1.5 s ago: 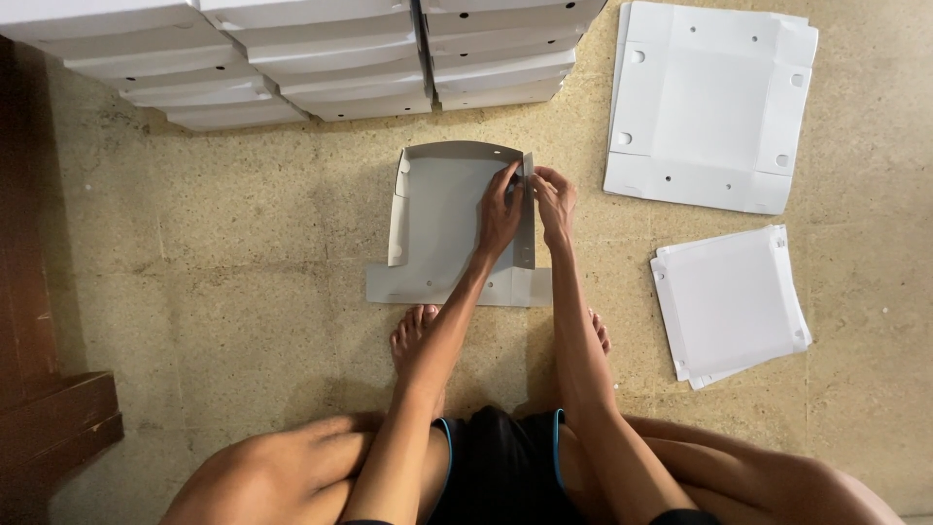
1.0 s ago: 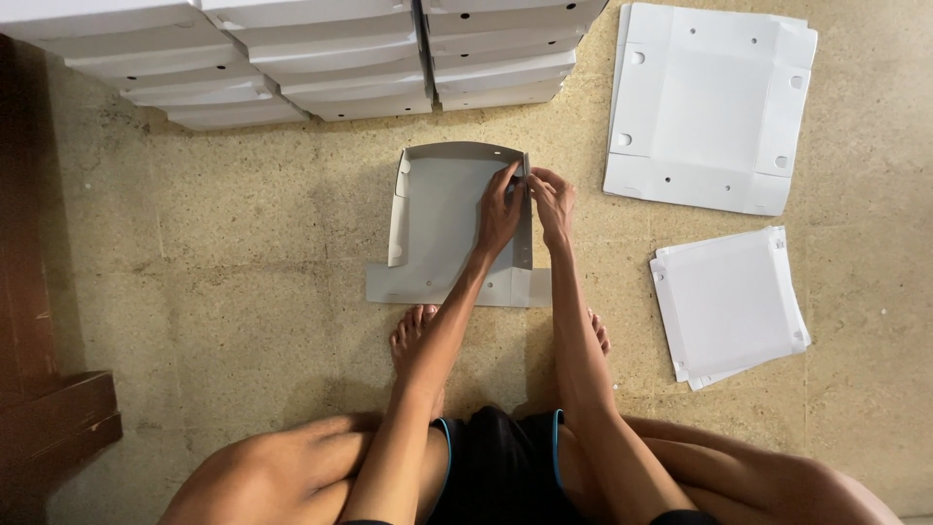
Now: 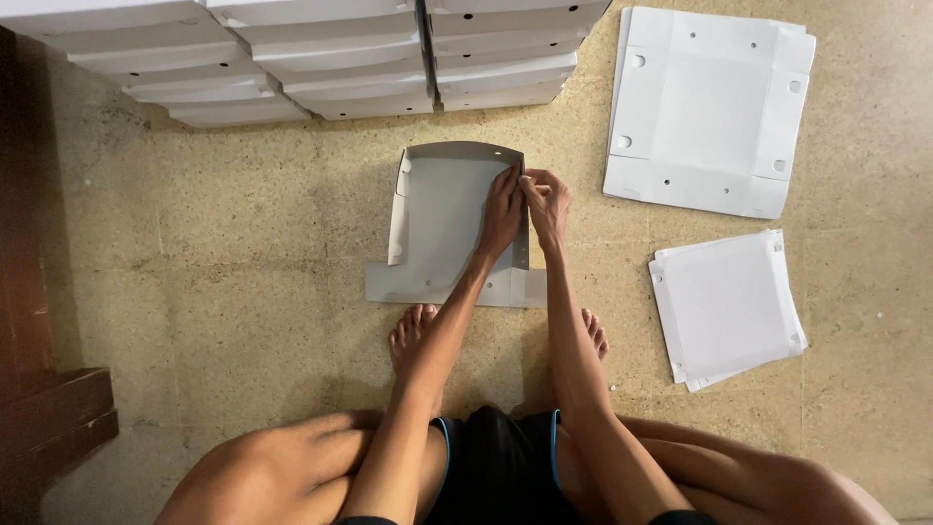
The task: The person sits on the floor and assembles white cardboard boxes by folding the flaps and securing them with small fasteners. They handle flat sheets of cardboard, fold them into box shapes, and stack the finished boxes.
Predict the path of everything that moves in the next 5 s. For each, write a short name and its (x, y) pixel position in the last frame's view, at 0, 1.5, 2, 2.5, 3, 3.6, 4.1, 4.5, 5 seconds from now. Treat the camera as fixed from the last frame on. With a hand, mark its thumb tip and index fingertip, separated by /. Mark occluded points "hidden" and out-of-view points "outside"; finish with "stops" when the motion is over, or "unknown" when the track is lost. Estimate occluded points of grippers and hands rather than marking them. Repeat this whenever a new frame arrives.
white cardboard box base with grey interior: (458, 223) (468, 199) (480, 187) (475, 192) (467, 189) (468, 188) (471, 182) (472, 172) (498, 178)
left hand: (518, 186)/(520, 160) (407, 207)/(388, 204) (421, 219)/(393, 220) (414, 225)/(388, 216) (420, 248)/(393, 223) (422, 224)/(399, 219) (414, 204)/(405, 209) (413, 176)/(406, 198) (457, 211)/(432, 207)
right hand: (520, 176)/(523, 170) (489, 200)/(492, 210) (538, 241)/(575, 245) (543, 245)/(550, 250) (528, 265)/(538, 240) (529, 266)/(536, 241) (534, 226)/(538, 201) (534, 190)/(535, 172) (556, 196)/(557, 176)

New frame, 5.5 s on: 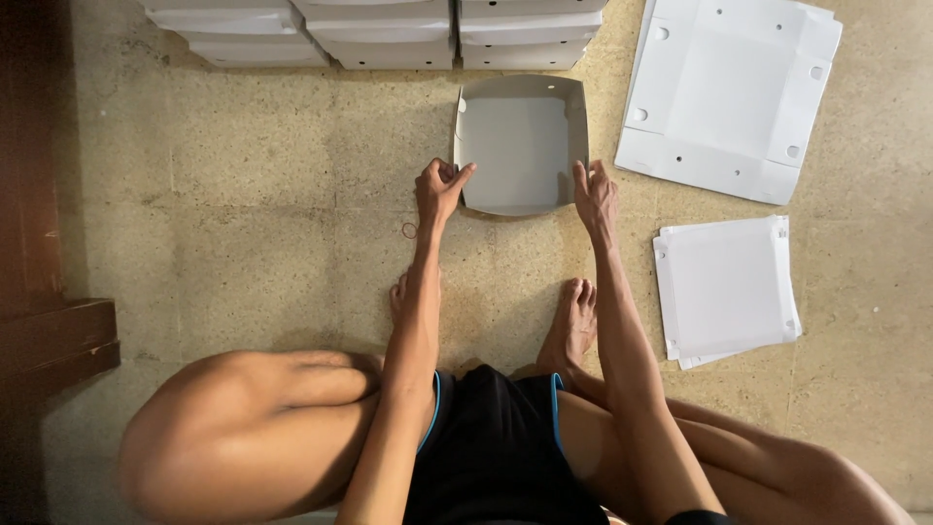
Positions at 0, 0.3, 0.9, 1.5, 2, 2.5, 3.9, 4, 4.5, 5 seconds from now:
left hand: (474, 166)/(452, 179) (474, 164)/(453, 176) (474, 169)/(451, 175) (471, 185)/(455, 168) (474, 184)/(461, 165) (474, 184)/(461, 165) (473, 181)/(463, 167) (471, 179)/(462, 166) (479, 174)/(465, 170) (481, 173)/(466, 172)
right hand: (574, 163)/(583, 174) (571, 149)/(593, 147) (473, 193)/(474, 185) (478, 190)/(479, 178) (478, 188)/(479, 176) (477, 191)/(480, 179) (475, 179)/(475, 172) (478, 177)/(475, 172) stops

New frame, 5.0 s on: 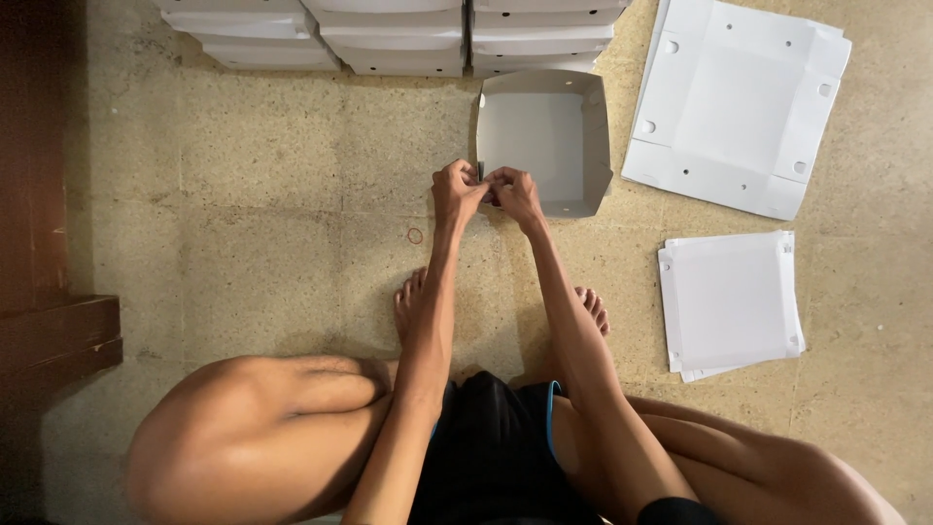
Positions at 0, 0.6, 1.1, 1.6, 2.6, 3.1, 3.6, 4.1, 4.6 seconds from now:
white cardboard box base with grey interior: (544, 143) (542, 142) (505, 160) (501, 164) (496, 176) (497, 182) stops
left hand: (491, 181)/(476, 180) (482, 183)/(474, 179) (453, 193)/(431, 167) (566, 212)/(548, 196) (548, 215)/(538, 218) stops
right hand: (491, 183)/(484, 181) (490, 184)/(482, 181) (532, 165)/(528, 165) (564, 199)/(562, 200) (549, 224)/(551, 235) stops

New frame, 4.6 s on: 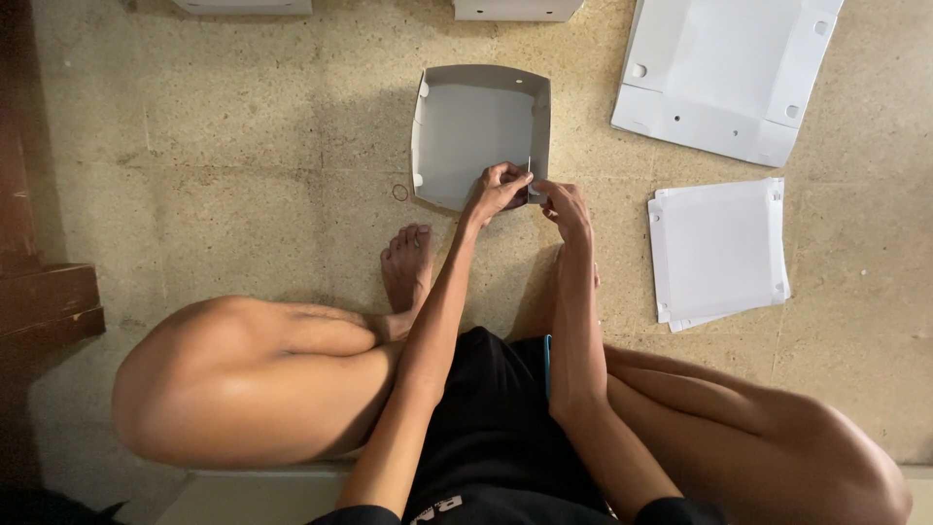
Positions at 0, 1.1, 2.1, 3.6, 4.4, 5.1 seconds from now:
white cardboard box base with grey interior: (480, 137) (481, 137) (477, 135) (483, 133) (521, 150) (501, 146)
left hand: (529, 173)/(522, 176) (532, 170)/(526, 171) (533, 169)/(526, 170) (527, 163)/(522, 154) (486, 114)/(499, 55) (428, 127)/(428, 128)
right hand: (534, 184)/(538, 195) (533, 182)/(537, 191) (537, 180)/(539, 182) (535, 181)/(539, 173) (581, 147)/(585, 126) (571, 159)/(571, 152)

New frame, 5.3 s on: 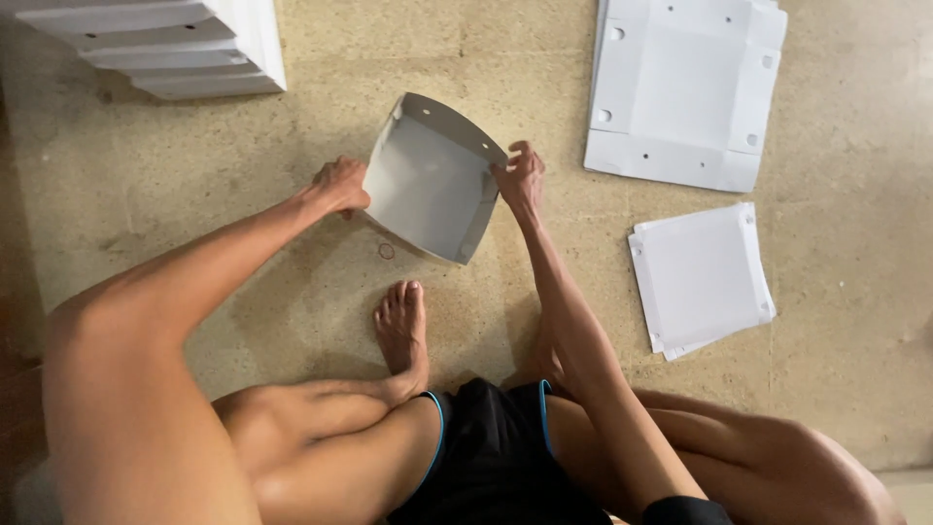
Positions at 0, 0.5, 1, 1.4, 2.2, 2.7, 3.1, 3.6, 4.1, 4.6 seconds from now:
white cardboard box base with grey interior: (433, 178) (355, 170) (317, 169) (304, 176) (278, 177) stops
small white and grey cardboard lid sheet: (703, 279) (703, 279) (703, 279) (703, 279) (703, 279) (703, 279) (703, 279) (749, 272) (752, 271) (770, 274)
left hand: (354, 192)/(353, 196) (286, 207)/(269, 178) (260, 219)/(237, 188) (249, 229)/(224, 199) (419, 414)/(430, 416) (505, 398)/(503, 382) (638, 256)/(642, 225) (681, 259)/(680, 225) (684, 252)/(693, 219) (693, 259)/(704, 218)
right hand: (495, 169)/(510, 151) (391, 181)/(416, 136) (352, 212)/(365, 161) (342, 226)/(360, 174) (642, 238)/(638, 210) (722, 290)/(731, 267) (769, 298)/(810, 294) (757, 307)/(792, 304) (761, 308)/(782, 311) (785, 310)/(811, 315)

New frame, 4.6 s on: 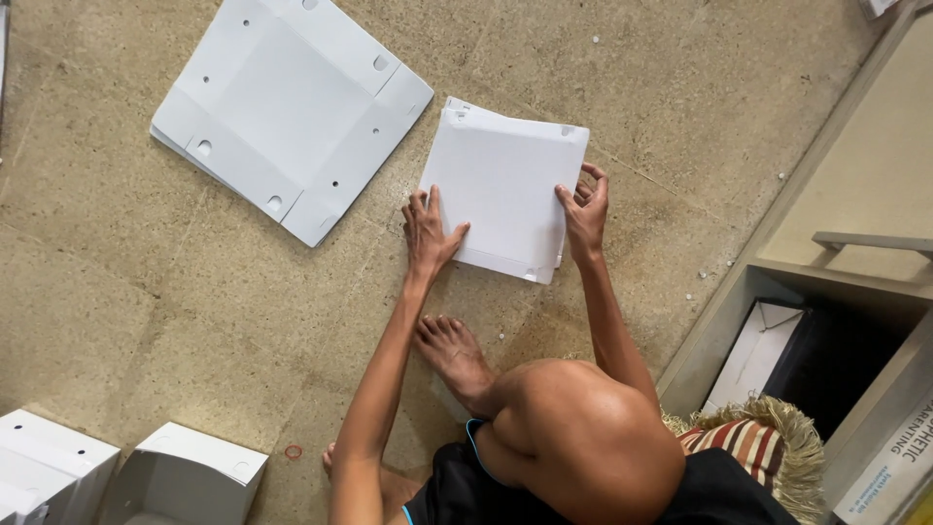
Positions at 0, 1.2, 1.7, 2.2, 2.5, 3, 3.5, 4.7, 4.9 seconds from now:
small white and grey cardboard lid sheet: (501, 194) (257, 371) (236, 346) (267, 355) (275, 370) (283, 386) (260, 409) (248, 421) (249, 421)
left hand: (467, 224)/(435, 187) (218, 355)/(210, 339) (255, 316)/(200, 296) (275, 303)/(250, 263) (288, 284)/(268, 260) (269, 292)/(266, 291) (255, 334)/(245, 329) (257, 335)/(251, 335) (257, 334)/(251, 334)
right hand: (557, 189)/(583, 164) (342, 304)/(328, 280) (287, 270)/(277, 249) (307, 285)/(290, 261) (309, 298)/(291, 279) (313, 301)/(300, 285) (280, 303)/(289, 302) (261, 316)/(271, 318) (261, 316)/(271, 318)

